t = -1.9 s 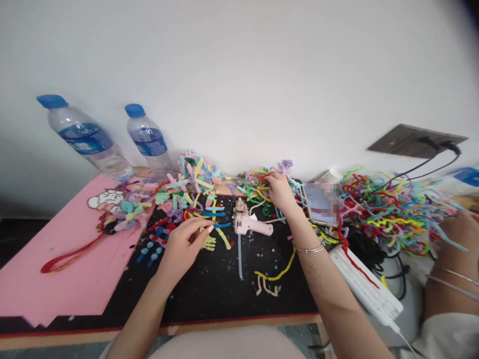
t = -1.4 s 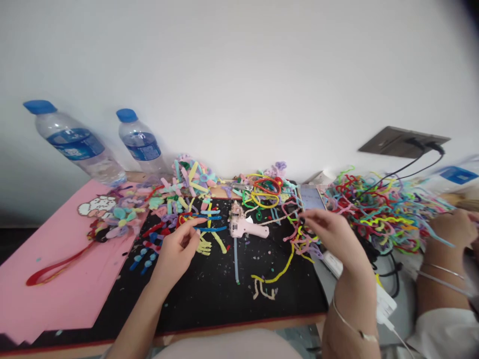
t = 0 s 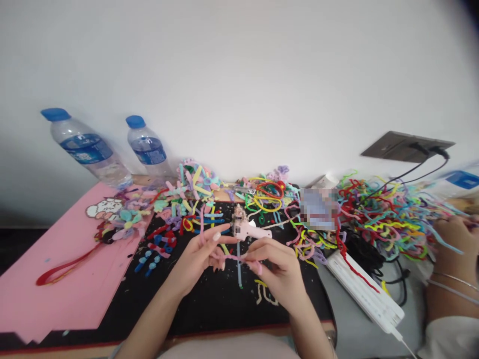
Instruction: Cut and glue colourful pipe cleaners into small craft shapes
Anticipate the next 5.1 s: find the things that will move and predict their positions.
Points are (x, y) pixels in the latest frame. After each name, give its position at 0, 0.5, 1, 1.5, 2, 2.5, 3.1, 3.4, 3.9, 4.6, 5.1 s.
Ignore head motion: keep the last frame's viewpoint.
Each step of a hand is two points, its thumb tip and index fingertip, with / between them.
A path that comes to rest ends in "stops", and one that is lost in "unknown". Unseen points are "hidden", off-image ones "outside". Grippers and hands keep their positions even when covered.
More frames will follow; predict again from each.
pink pipe cleaner: (234, 258) (233, 255) (235, 256) (240, 246) (247, 239) (244, 243) (236, 248) (234, 250) (234, 247) (235, 247) (235, 242)
small folded yellow pipe cleaner: hidden hidden hidden hidden (200, 247) (203, 228) (212, 233) (213, 230) (213, 230) (216, 234) (221, 233)
left hand: (220, 233)/(229, 227) (218, 231)/(222, 241) (218, 233)/(223, 232) (209, 228)/(215, 220) (207, 245)/(207, 250) (206, 230)/(199, 231) (212, 229)/(216, 229) (217, 231)/(219, 233) (219, 232)/(218, 241) (225, 237)/(224, 248) (230, 238)/(227, 244)
right hand: (249, 261)/(247, 266) (237, 257)/(239, 245) (237, 251)/(240, 256) (242, 242)/(245, 249) (250, 238)/(253, 242) (245, 242)/(251, 248) (238, 247)/(234, 244) (235, 247)/(232, 246) (231, 253)/(234, 245) (225, 257)/(227, 250) (231, 250)/(230, 247)

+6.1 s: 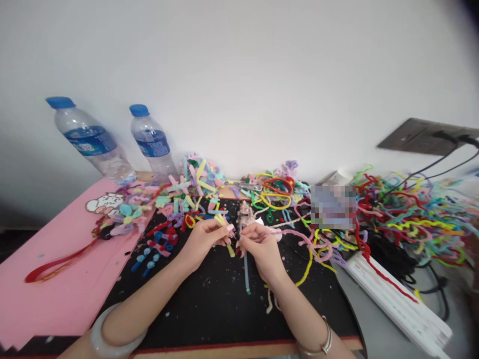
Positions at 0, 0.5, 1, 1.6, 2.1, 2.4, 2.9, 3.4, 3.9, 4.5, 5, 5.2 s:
pink pipe cleaner: (243, 233) (244, 232) (244, 231) (241, 234) (247, 231) (248, 232) (241, 243) (260, 227) (247, 237) stops
small folded yellow pipe cleaner: (222, 221) (227, 226) (228, 226) (223, 222) (226, 231) (229, 237) (232, 260) (229, 248) hidden hidden hidden hidden
left hand: (235, 227)/(231, 235) (238, 234)/(231, 243) (238, 234)/(230, 245) (233, 225)/(226, 239) (240, 238)/(230, 249) (242, 250)/(232, 258) (242, 274)/(229, 282) (235, 257)/(212, 262) (236, 243)/(240, 244) (235, 245)/(236, 250) (236, 244)/(229, 255) (236, 247)/(232, 256)
right hand: (237, 238)/(240, 236) (235, 241)/(240, 242) (234, 246)/(240, 247) (238, 237)/(240, 238) (241, 235)/(246, 242) (242, 236)/(248, 242) (234, 255)/(240, 254) (258, 224)/(263, 230) (243, 234)/(251, 241) (239, 238)/(246, 243) (243, 235)/(247, 242) (240, 238)/(245, 246)

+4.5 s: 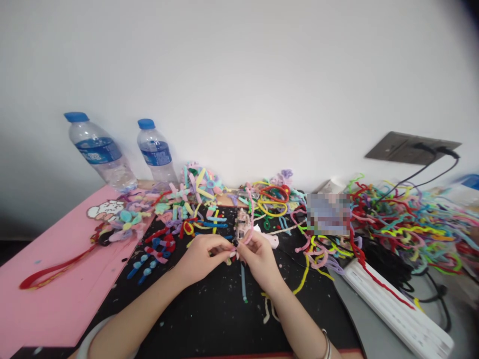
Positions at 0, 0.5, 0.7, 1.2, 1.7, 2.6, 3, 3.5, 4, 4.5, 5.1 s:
pink pipe cleaner: (242, 241) (241, 240) (241, 241) (238, 240) (235, 250) (235, 252) (239, 248) (243, 249) (241, 252) (236, 246) (233, 241)
left hand: (232, 251)/(233, 256) (233, 250)/(226, 261) (233, 253)/(229, 263) (234, 266)/(227, 266) (236, 272)/(228, 271) (236, 272)/(226, 273) (235, 261)/(223, 267) (231, 248)/(227, 248) (231, 249)/(227, 247) (228, 239)/(219, 242) (229, 232)/(226, 238)

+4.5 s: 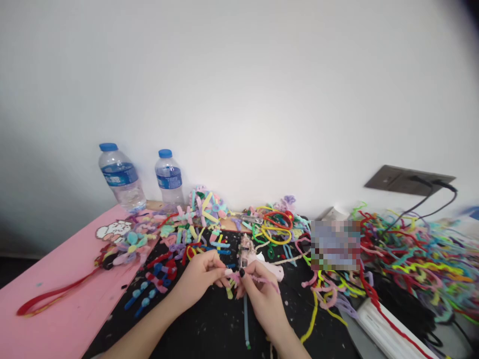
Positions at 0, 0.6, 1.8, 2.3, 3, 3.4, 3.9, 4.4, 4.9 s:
pink pipe cleaner: (239, 276) (236, 271) (232, 274) (230, 275) (242, 279) (242, 275) (242, 276) (237, 279) (238, 287)
left hand: (231, 268)/(222, 271) (232, 260)/(229, 267) (234, 261)/(229, 276) (240, 274)/(228, 285) (242, 299)/(235, 303) (239, 286)/(239, 294) (236, 283)/(237, 297) (240, 289)/(238, 291) (244, 290)/(235, 305)
right hand: (240, 269)/(244, 283) (239, 269)/(238, 283) (231, 278)/(237, 292) (239, 271)/(244, 287) (247, 266)/(251, 291) (249, 267)/(257, 288) (249, 268)/(256, 287) (242, 272)/(245, 290) (246, 274)/(249, 293)

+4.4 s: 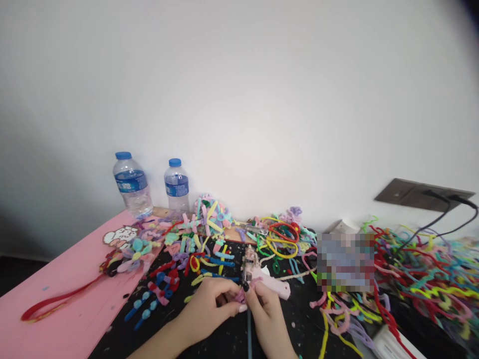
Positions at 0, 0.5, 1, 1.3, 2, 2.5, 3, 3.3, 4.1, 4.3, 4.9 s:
pink pipe cleaner: (241, 294) (242, 304) (241, 307) (238, 312) (234, 318) (236, 301) (237, 298) (236, 294) (238, 288) (237, 292) (235, 288)
left hand: (244, 306)/(242, 308) (248, 308)/(238, 323) (247, 309)/(238, 321) (250, 309)/(239, 317) (249, 311)/(234, 316) (245, 293)/(239, 293) (240, 286)/(232, 290) (238, 280)/(230, 285) (237, 287)/(241, 287) (236, 288)/(236, 296) (237, 283)/(235, 278)
right hand: (247, 286)/(249, 307) (250, 290)/(254, 311) (252, 283)/(258, 303) (250, 285)/(255, 305) (246, 291)/(253, 310) (246, 285)/(246, 306) (244, 287)/(247, 309) (246, 284)/(248, 310) (244, 285)/(239, 286) (243, 284)/(241, 297) (236, 291)/(239, 298)

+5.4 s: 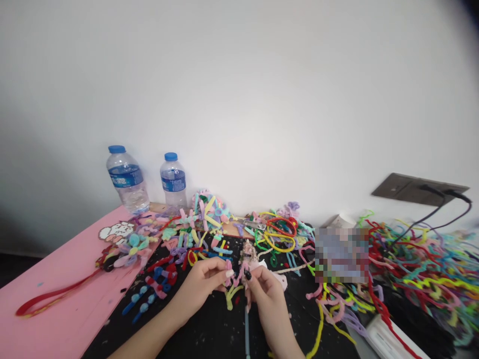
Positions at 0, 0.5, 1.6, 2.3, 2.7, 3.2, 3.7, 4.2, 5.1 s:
pink pipe cleaner: (231, 274) (230, 258) (226, 253) (216, 239) (212, 239) (216, 245) (216, 246) (219, 249) (230, 271)
scissors with red and yellow handles: (272, 229) (272, 229) (272, 225) hidden hidden (252, 289) (251, 287) (257, 281) (268, 275)
left hand: (234, 270)/(227, 281) (224, 254)/(222, 266) (222, 255)/(218, 255) (211, 245)/(202, 253) (212, 244)/(205, 251) (220, 251)/(215, 256) (221, 253)/(216, 258) (220, 251)/(215, 255) (234, 271)/(232, 275)
right hand: (246, 272)/(249, 287) (255, 266)/(256, 280) (292, 232)/(286, 228) unknown

